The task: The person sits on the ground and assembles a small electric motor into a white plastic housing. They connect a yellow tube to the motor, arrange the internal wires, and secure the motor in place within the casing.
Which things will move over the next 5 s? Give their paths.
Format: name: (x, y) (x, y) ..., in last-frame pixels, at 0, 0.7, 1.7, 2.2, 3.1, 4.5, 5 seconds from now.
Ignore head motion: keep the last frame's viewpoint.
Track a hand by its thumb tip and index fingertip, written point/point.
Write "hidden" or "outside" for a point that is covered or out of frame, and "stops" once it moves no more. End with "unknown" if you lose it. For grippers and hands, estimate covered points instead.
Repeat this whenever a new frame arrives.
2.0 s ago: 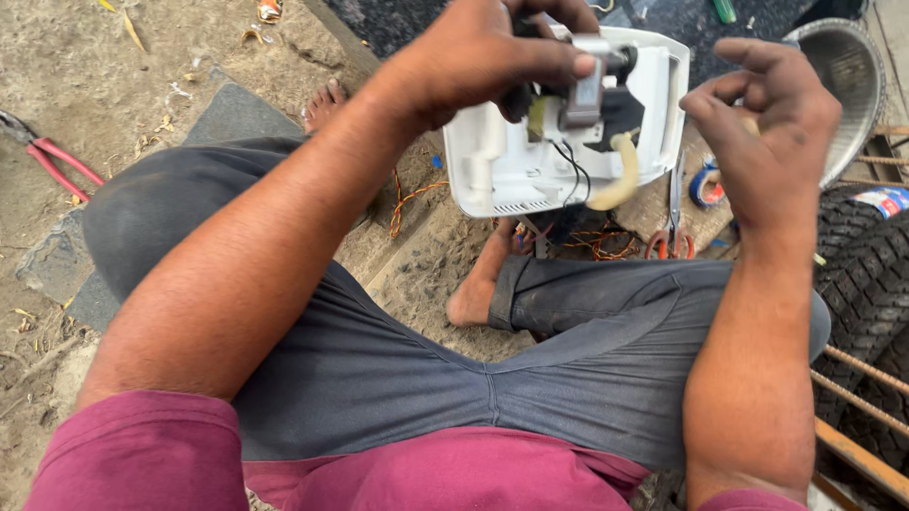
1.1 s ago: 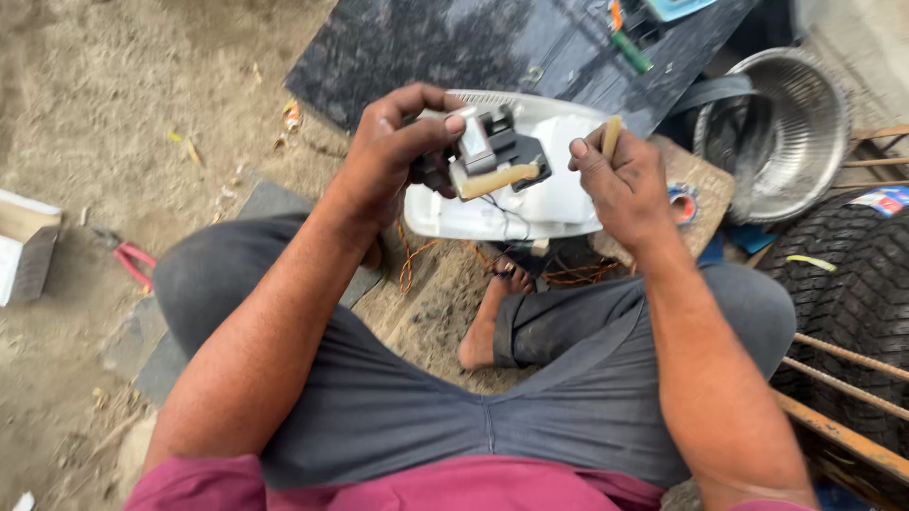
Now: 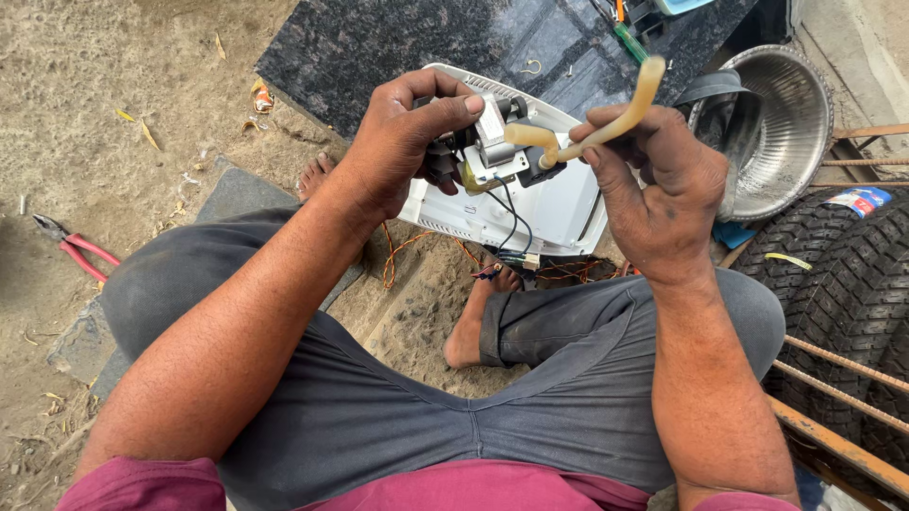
small electric motor with fan: (491, 142) (490, 147) (527, 172) (533, 168) (535, 157) (564, 130) (548, 141)
long yellow tube: (619, 122) (634, 136) (670, 163) (675, 168) (661, 142) (693, 110) (668, 106)
short curved yellow tube: (531, 136) (536, 170) (578, 189) (574, 206) (598, 201) (632, 158) (608, 175)
left hand: (476, 105)/(473, 106) (480, 111)/(473, 107) (518, 126)/(516, 100) (524, 120)/(532, 95) (520, 131)/(517, 115) unknown
right hand: (586, 143)/(601, 122) (558, 163)/(584, 154) (526, 247)/(537, 136) (543, 245)/(553, 124) (544, 204)/(549, 128) (577, 176)/(589, 125) (570, 182)/(581, 124)

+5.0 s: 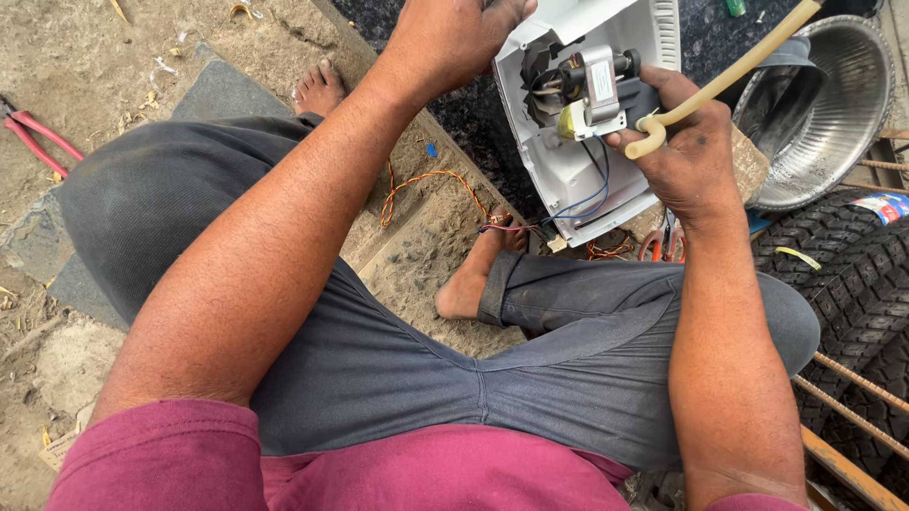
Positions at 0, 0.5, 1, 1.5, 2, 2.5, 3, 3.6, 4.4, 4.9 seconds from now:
small electric motor with fan: (591, 91) (583, 87) (559, 85) (565, 97) (588, 91) (590, 93) (596, 88) (597, 81) (605, 81) (619, 78)
long yellow tube: (739, 71) (721, 67) (677, 68) (695, 86) (724, 96) (718, 98) (725, 105) (730, 93) (712, 123) (714, 157)
short curved yellow tube: (649, 141) (633, 139) (593, 142) (616, 155) (648, 159) (649, 157) (664, 153) (677, 139) (638, 140) (655, 153)
right hand: (606, 142)/(632, 77) (590, 139)/(619, 71) (576, 133)/(600, 65) (586, 145)/(615, 84) (598, 139)/(629, 87) (601, 141)/(635, 82) (613, 135)/(641, 85) (609, 126)/(641, 82) (608, 150)/(644, 96) (688, 133)/(692, 63)

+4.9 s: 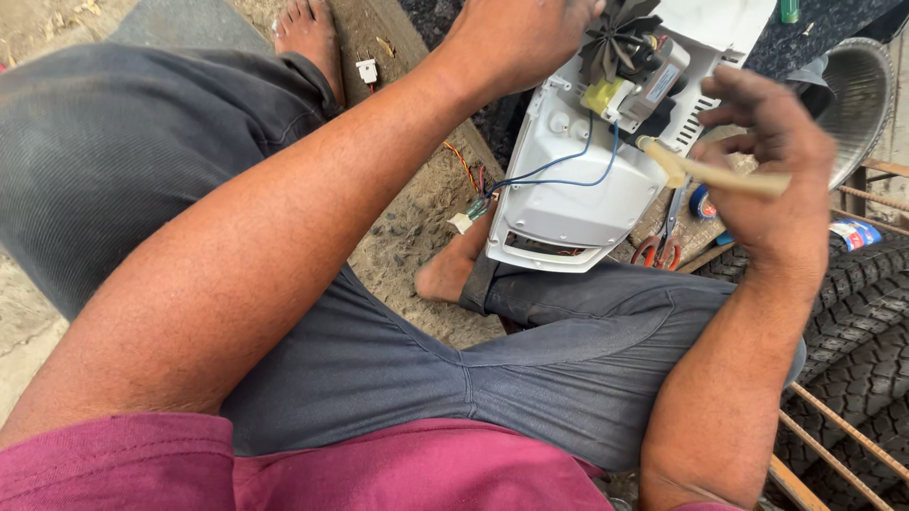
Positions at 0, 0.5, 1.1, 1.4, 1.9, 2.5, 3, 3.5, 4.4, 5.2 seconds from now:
small electric motor with fan: (644, 74) (662, 74) (648, 80) (650, 77) (651, 75) (663, 78) (646, 74) (655, 65) (662, 61) (701, 62)
white plastic housing: hidden hidden (618, 135) (620, 135) (602, 136) (615, 136) (616, 124) (613, 111) (626, 118) (644, 121)
long yellow tube: (727, 177) (742, 170) (731, 154) (735, 152) (748, 153) (743, 161) (716, 162) (725, 157) (741, 128) (790, 124)
short curved yellow tube: (668, 163) (680, 149) (679, 146) (691, 158) (700, 156) (694, 155) (667, 156) (676, 153) (695, 153) (750, 149)
right hand: (705, 148)/(728, 74) (650, 173)/(719, 56) (622, 131)/(691, 48) (629, 134)/(692, 52) (625, 135)/(697, 54) (641, 129)/(716, 54) (623, 131)/(696, 53) (633, 124)/(702, 55) (638, 108)/(722, 25) (651, 119)/(750, 39)

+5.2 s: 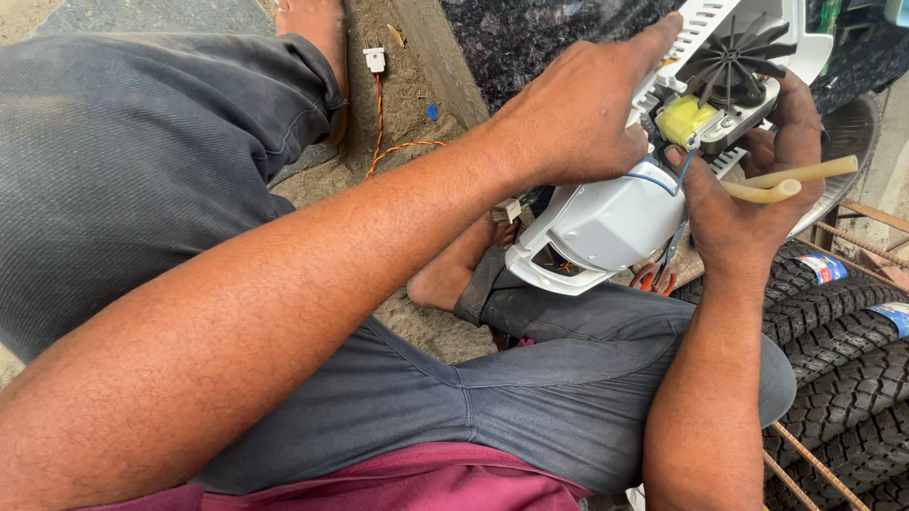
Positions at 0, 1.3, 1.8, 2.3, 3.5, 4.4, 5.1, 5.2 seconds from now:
small electric motor with fan: (721, 99) (674, 112) (653, 139) (647, 80) (633, 110) (654, 121) stops
white plastic housing: (660, 153) (636, 148) (635, 168) (677, 33) (597, 147) (608, 147) (635, 159) (635, 159)
long yellow tube: (802, 173) (696, 201) (697, 207) hidden (678, 132) (727, 199) (788, 215) (788, 215)
short curved yellow tube: (760, 193) (663, 214) (656, 224) hidden (647, 153) (635, 192) stops
left hand: (628, 130)/(669, 2) (528, 169)/(543, 83) (526, 178)/(546, 99) (579, 111)/(593, 39) (537, 95)/(556, 28) (531, 103)/(539, 49) (564, 167)/(565, 116) (546, 204)/(561, 147)
right hand: (664, 149)/(773, 84) (607, 195)/(675, 110) (622, 201)/(667, 119) (600, 99)/(640, 14) (594, 148)/(649, 72) (743, 198)/(801, 165) (622, 221)/(650, 183) (625, 205)/(649, 183)

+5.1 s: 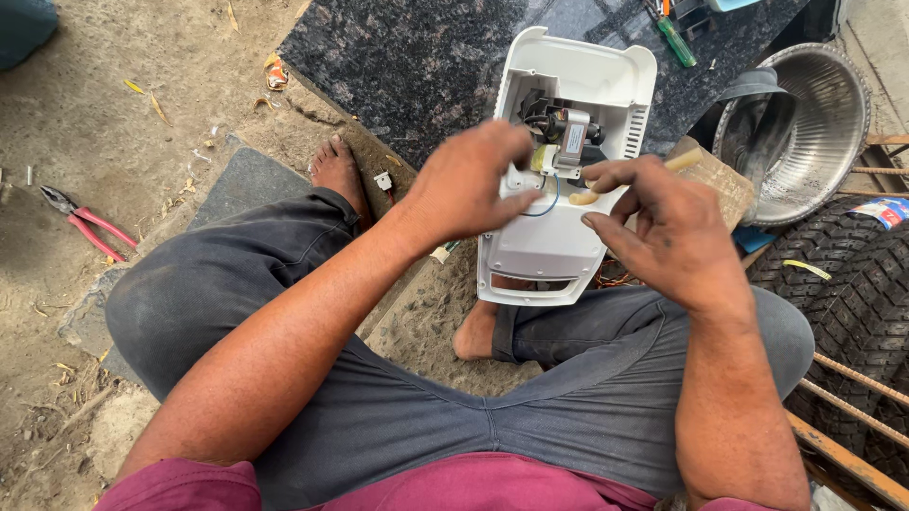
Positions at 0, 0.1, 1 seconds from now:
short curved yellow tube: (584, 196) (581, 196) (550, 178)
left hand: (533, 197)/(516, 161) (530, 230)/(522, 183) (532, 196)/(522, 183)
right hand: (593, 221)/(600, 184) (590, 208)/(598, 184) (566, 185)/(571, 170)

